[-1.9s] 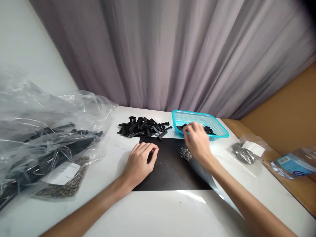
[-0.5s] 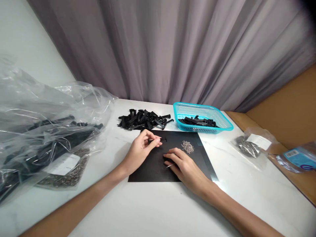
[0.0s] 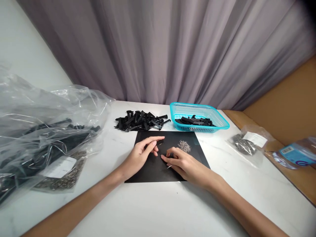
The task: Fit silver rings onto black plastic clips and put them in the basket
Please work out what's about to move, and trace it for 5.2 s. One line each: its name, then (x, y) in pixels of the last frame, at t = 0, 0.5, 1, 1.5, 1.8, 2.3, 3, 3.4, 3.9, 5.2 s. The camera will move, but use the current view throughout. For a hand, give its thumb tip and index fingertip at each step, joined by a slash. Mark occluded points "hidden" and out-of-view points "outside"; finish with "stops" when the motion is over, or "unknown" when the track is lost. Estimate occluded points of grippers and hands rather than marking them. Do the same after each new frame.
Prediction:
black plastic clip: (157, 143) (162, 147) (162, 155) (163, 153) (163, 150) (161, 150) (164, 150) (164, 154) (165, 152) (165, 156)
thin white-tipped stick tool: (170, 167) (175, 153) hidden hidden hidden hidden hidden (181, 149) (178, 153) hidden
left hand: (157, 142)/(164, 138) (161, 144)/(165, 139) (164, 151)/(170, 140) (161, 142)/(166, 145) (161, 143)/(169, 148) (158, 141)/(169, 153) (169, 163)/(164, 152) (168, 168)/(166, 143) (169, 165)/(167, 141) (165, 165)/(171, 146)
right hand: (169, 164)/(159, 160) (176, 151)/(173, 153) (173, 150)/(171, 154) (173, 150)/(172, 150) (175, 146)/(174, 148) (174, 148)/(169, 148) (174, 148)/(173, 151) (171, 153)/(170, 151) (170, 155)/(171, 158) (170, 167)/(167, 171)

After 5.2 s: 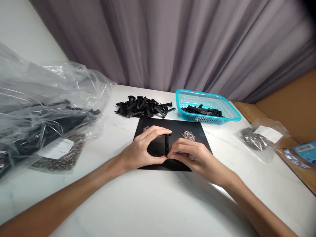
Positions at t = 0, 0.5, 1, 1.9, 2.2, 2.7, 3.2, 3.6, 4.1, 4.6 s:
black plastic clip: (167, 145) (167, 147) (165, 143) (162, 140) (161, 141) (162, 143) (165, 141) stops
thin white-tipped stick tool: hidden hidden hidden (174, 146) (173, 146) (172, 148) (181, 156) (175, 159) (195, 132) (196, 131)
left hand: (166, 154)/(174, 134) (166, 155)/(173, 136) (168, 154)/(169, 131) (165, 150)/(164, 131) (165, 150)/(163, 133) (165, 152)/(164, 135) (169, 152)/(167, 134) stops
right hand: (172, 156)/(167, 160) (169, 157)/(172, 158) (182, 134)/(178, 142) (177, 138)/(172, 145) (178, 140)/(170, 145) (177, 142)/(169, 148) (202, 121)/(196, 139) (176, 160)/(175, 156) (199, 136)/(190, 132) (186, 136)/(183, 133)

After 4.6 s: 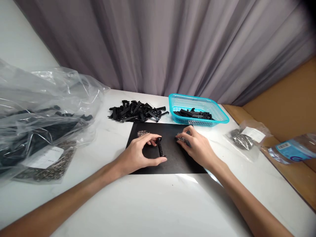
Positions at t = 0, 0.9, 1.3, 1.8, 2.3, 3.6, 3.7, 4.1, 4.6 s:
right hand: (180, 139)/(176, 137) (186, 134)/(185, 135) (186, 134)/(185, 138) (183, 138)/(182, 139) (181, 138)/(181, 138) (184, 136)/(184, 135) (184, 137)/(184, 135) (180, 138)/(180, 139) (181, 138)/(181, 139)

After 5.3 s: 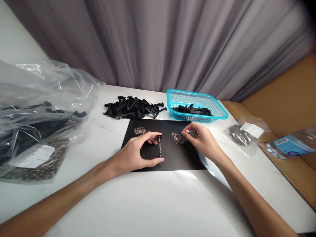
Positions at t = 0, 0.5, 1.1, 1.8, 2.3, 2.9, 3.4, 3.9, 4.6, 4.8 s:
thin white-tipped stick tool: hidden hidden hidden (181, 136) (176, 139) (174, 140) (173, 141) (170, 141) (168, 144) (170, 142)
small silver ring: hidden hidden hidden (172, 138) (166, 140) (163, 140) (163, 140) (163, 141) stops
left hand: (161, 160)/(161, 135) (161, 159)/(160, 135) (162, 159)/(161, 136) (163, 160)/(161, 137) (163, 163)/(162, 139) (162, 165)/(162, 140) (161, 164)/(161, 140) (160, 164)/(160, 140) stops
right hand: (183, 132)/(184, 134) (182, 135)/(183, 136) (183, 133)/(181, 135) (173, 138)/(172, 136) (168, 141)/(166, 138) (169, 141)/(165, 143) (169, 141)/(165, 142) (168, 142)/(165, 143) (167, 144)/(163, 146) (165, 142)/(162, 145)

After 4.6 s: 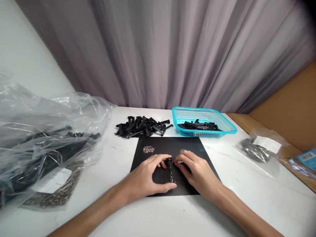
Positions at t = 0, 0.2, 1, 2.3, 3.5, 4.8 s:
thin white-tipped stick tool: (180, 162) (183, 160) (185, 157) (181, 158) (179, 173) (184, 158)
left hand: (174, 186)/(171, 160) (175, 187)/(171, 160) (173, 183)/(172, 154) (175, 182)/(173, 153) (173, 182)/(173, 155) (173, 188)/(174, 161)
right hand: (179, 162)/(175, 164) (177, 160)/(174, 163) (177, 157)/(175, 160) (175, 156)/(173, 160) (179, 161)/(172, 162) (173, 160)/(173, 162)

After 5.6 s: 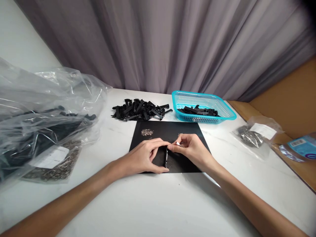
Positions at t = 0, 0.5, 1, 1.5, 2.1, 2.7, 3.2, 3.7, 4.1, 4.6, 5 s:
black plastic clip: (166, 157) (168, 157) (168, 153) (168, 152) (168, 153) (168, 154) (168, 154) (167, 154) (167, 149) (164, 144) (165, 140)
thin white-tipped stick tool: (179, 144) (184, 140) (183, 138) (182, 134) (179, 137) (179, 138) (178, 139) (192, 132) (185, 138) (175, 147) hidden
left hand: (169, 171)/(173, 146) (168, 171)/(171, 146) (171, 167)/(170, 144) (171, 167)/(170, 145) (173, 168)/(171, 147) (173, 169)/(172, 148) (174, 169)/(172, 147) (170, 168)/(171, 145) (170, 162)/(171, 136) (164, 156)/(166, 133) (159, 134)/(160, 131)
right hand: (168, 147)/(178, 149) (183, 141)/(183, 148) (179, 140)/(177, 139) (180, 132)/(179, 138) (174, 136)/(173, 141) (173, 139)/(173, 144) (172, 140)/(172, 144) (187, 130)/(186, 138) (182, 138)/(178, 147) (165, 155)/(170, 160) (170, 146)/(171, 152)

